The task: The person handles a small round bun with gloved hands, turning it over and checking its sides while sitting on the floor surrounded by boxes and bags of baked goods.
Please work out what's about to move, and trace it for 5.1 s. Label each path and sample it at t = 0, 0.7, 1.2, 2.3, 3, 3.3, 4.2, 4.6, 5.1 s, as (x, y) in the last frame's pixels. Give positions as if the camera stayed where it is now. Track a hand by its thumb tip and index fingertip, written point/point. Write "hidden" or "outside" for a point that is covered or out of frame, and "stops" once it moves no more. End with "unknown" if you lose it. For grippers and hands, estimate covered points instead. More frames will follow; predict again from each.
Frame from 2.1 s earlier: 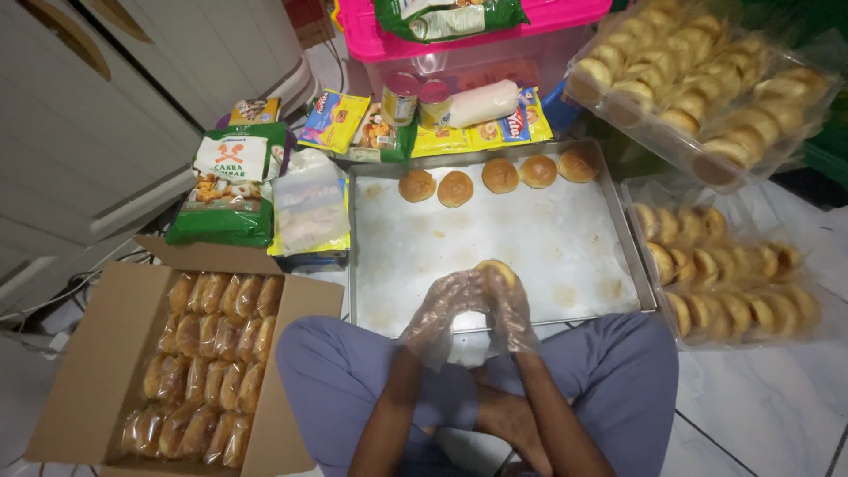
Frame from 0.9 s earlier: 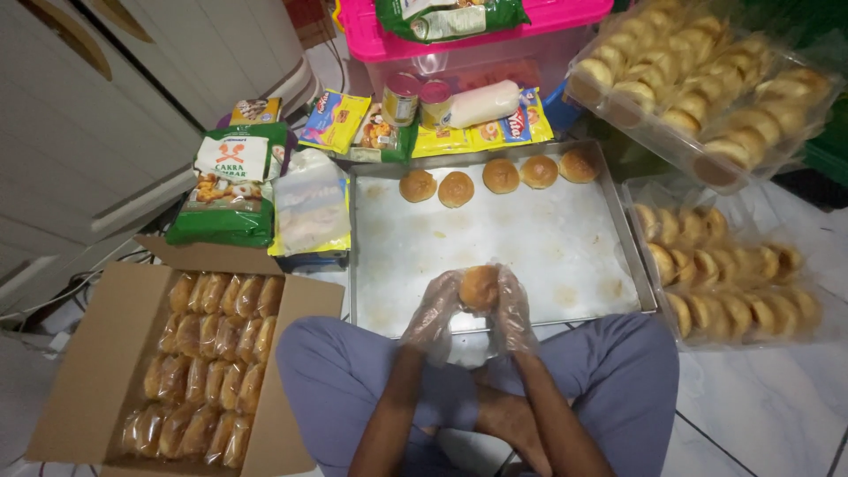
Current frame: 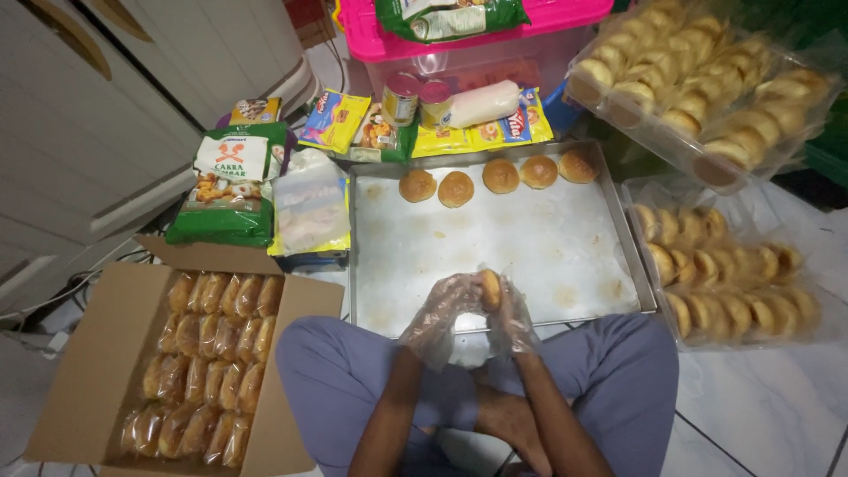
left hand: (461, 310)/(467, 275) (459, 293)/(465, 275) (455, 276)/(458, 271) (473, 291)/(472, 282) (462, 285)/(464, 274) (460, 316)/(470, 275) (455, 293)/(470, 277) (463, 279)/(470, 275) (459, 295)/(462, 268)
right hand: (499, 269)/(486, 267) (514, 291)/(520, 297) (498, 272)/(491, 274) (492, 300)/(503, 275) (508, 271)/(501, 272) (495, 268)/(483, 267) (470, 278)/(483, 268) (509, 276)/(504, 275) (496, 308)/(505, 276)

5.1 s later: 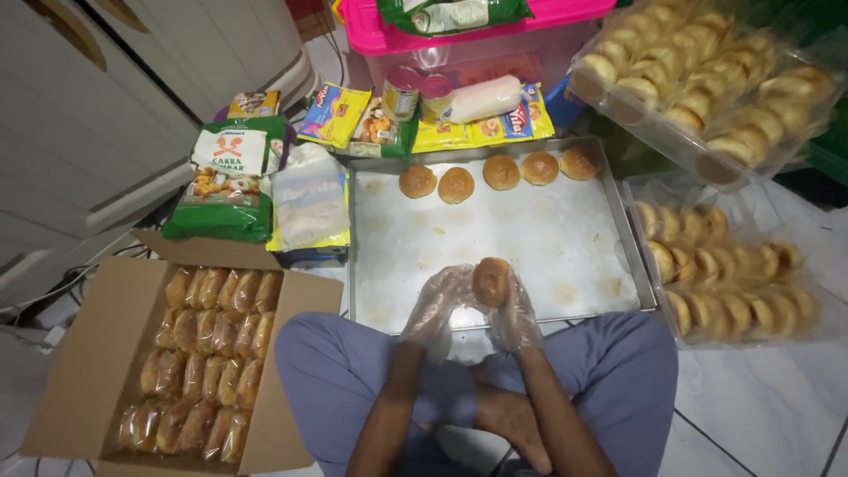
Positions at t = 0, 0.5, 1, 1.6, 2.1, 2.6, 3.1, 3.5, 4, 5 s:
left hand: (459, 293)/(462, 266) (467, 301)/(468, 273) (477, 290)/(478, 281) (483, 295)/(477, 285) (484, 293)/(479, 284) (484, 297)/(483, 286) (474, 291)/(476, 274) (477, 289)/(475, 281) (477, 285)/(483, 281) (466, 283)/(469, 274)
right hand: (495, 307)/(504, 274) (474, 276)/(487, 264) (500, 292)/(506, 278) (502, 294)/(505, 270) (475, 279)/(484, 267) (488, 283)/(494, 271) (486, 293)/(502, 264) (510, 282)/(507, 273) (511, 266)/(491, 266) (499, 279)/(502, 273)

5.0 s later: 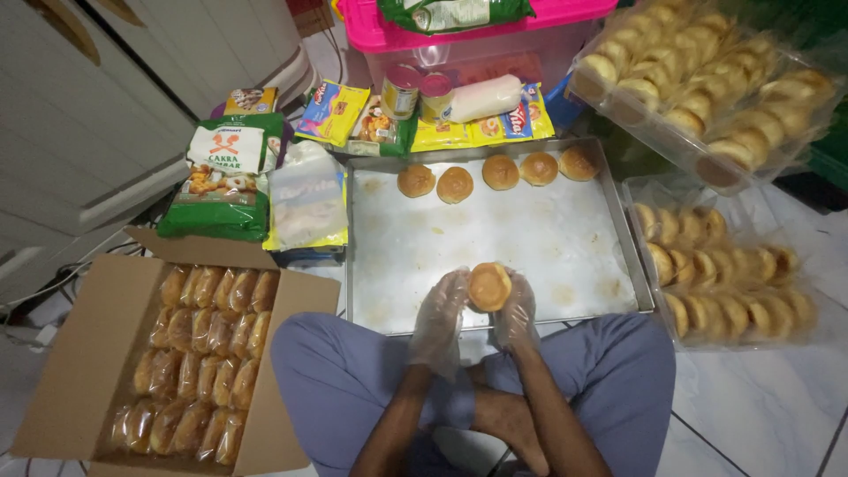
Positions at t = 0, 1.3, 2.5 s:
left hand: (464, 281)/(467, 272) (450, 309)/(447, 290) (451, 302)/(450, 269)
right hand: (497, 277)/(500, 271) (484, 306)/(509, 269) (502, 265)/(497, 263)

